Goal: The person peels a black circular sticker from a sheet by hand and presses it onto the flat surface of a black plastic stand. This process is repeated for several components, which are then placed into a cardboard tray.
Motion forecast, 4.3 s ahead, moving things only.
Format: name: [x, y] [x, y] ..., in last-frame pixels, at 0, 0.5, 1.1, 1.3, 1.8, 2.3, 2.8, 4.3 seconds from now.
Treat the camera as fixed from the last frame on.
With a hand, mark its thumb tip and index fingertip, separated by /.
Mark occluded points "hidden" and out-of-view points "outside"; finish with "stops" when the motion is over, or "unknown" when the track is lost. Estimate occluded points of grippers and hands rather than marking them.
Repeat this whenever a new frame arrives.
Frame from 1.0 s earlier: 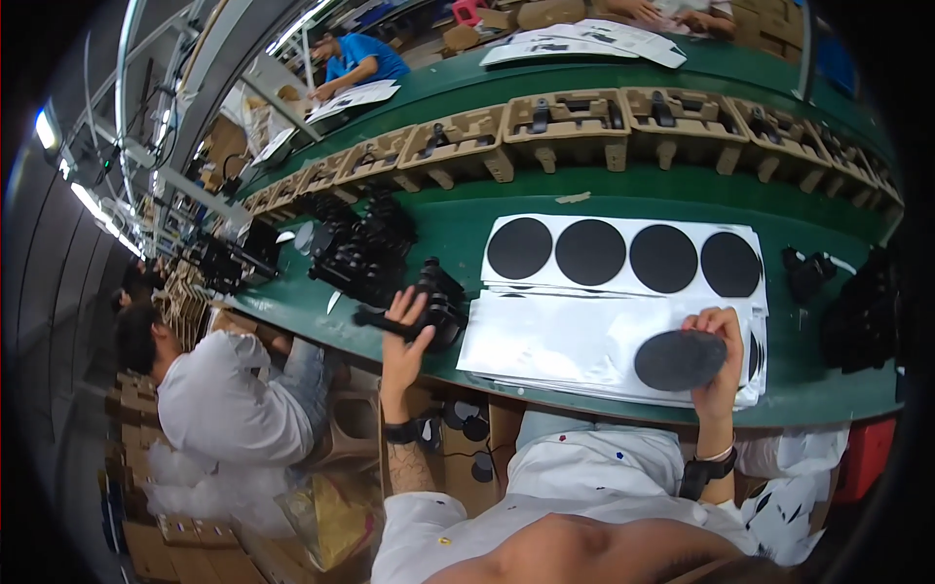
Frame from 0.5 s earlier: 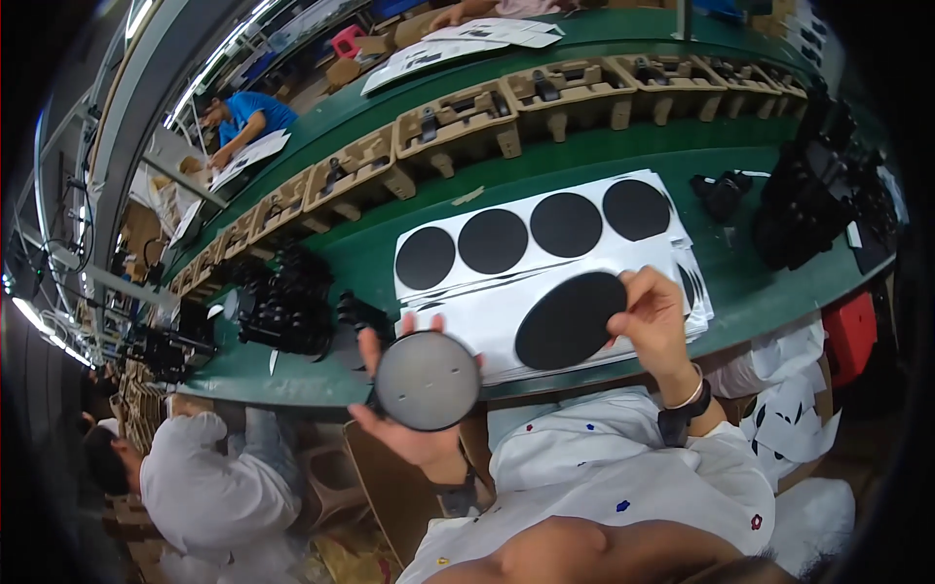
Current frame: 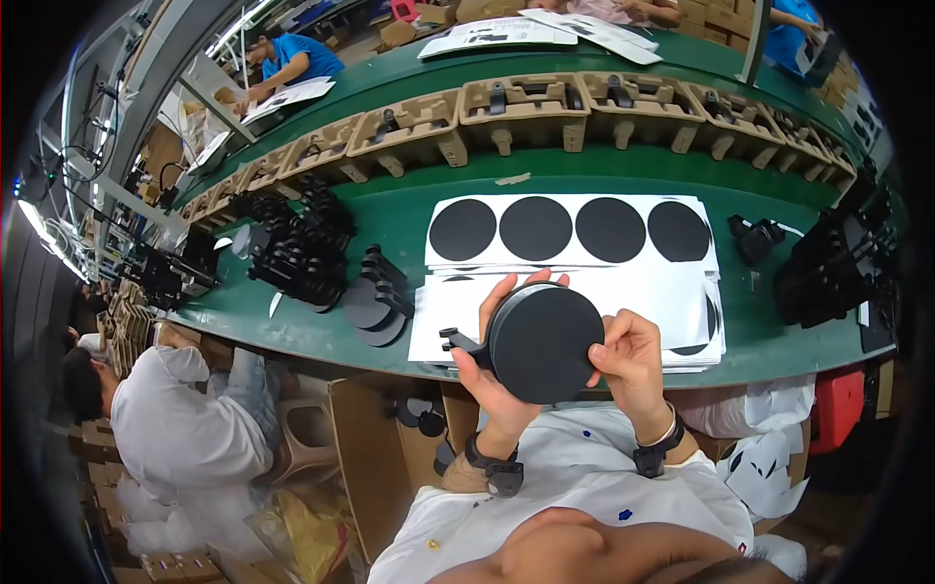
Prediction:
black circular sticker: [548, 343] [531, 343] [505, 349] [498, 351] [455, 341] hidden hidden hidden
black plastic stand with round base: [535, 343] [519, 343] [495, 350] [489, 352] [451, 341] [499, 321] [456, 167] hidden
empty white backing sheet: [614, 304] [614, 304] [614, 304] [614, 304] [614, 304] [614, 304] [614, 304] [649, 287]
left hand: [437, 350]/[509, 274] [423, 359]/[491, 278] [470, 371]/[474, 288] [472, 375]/[466, 294] [424, 352]/[419, 287] [498, 332]/[477, 294] [466, 297]/[461, 279] [477, 319]/[502, 296]
right hand: [587, 347]/[606, 351] [572, 346]/[591, 349] [546, 354]/[566, 356] [536, 350]/[555, 351] [507, 334]/[527, 314] [545, 333]/[532, 304] [520, 168]/[474, 122] [667, 370]/[712, 346]

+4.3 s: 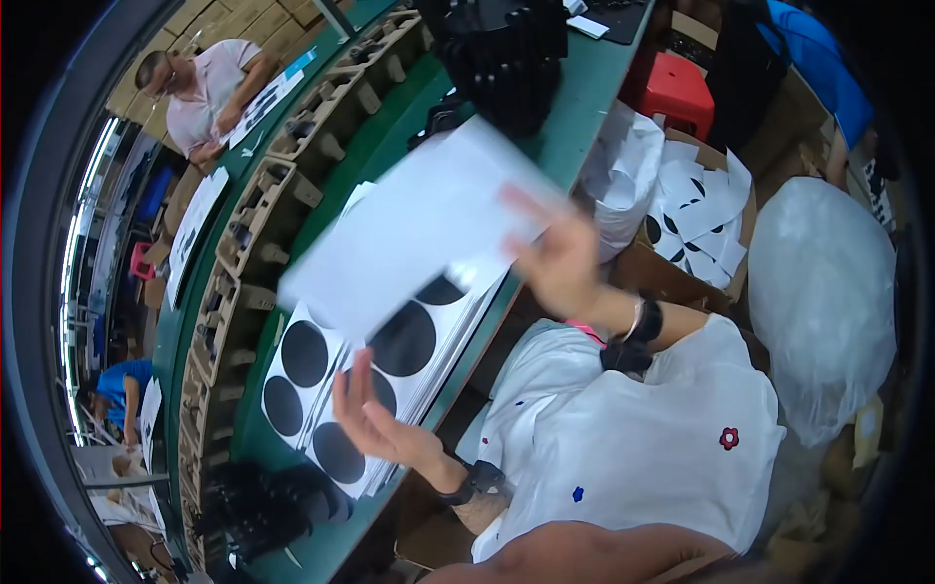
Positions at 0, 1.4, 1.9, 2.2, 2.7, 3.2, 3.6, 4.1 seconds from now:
black circular sticker: [441, 288] [441, 288] [441, 288] [436, 302] [450, 300] [553, 187] [468, 307] [358, 472]
left hand: [360, 396]/[358, 362] [358, 417]/[350, 412] [354, 423]/[346, 418] [354, 425]/[347, 420] [355, 424]/[346, 422] [333, 512]/[318, 523] [330, 508]/[290, 512] [312, 561]/[278, 499]
right hand: [503, 249]/[504, 193] [607, 190]/[608, 193] [466, 281]/[450, 274] [435, 314]/[402, 313] [438, 302]/[416, 293] [564, 178]/[550, 163] [459, 272]/[459, 270] [351, 450]/[349, 442]

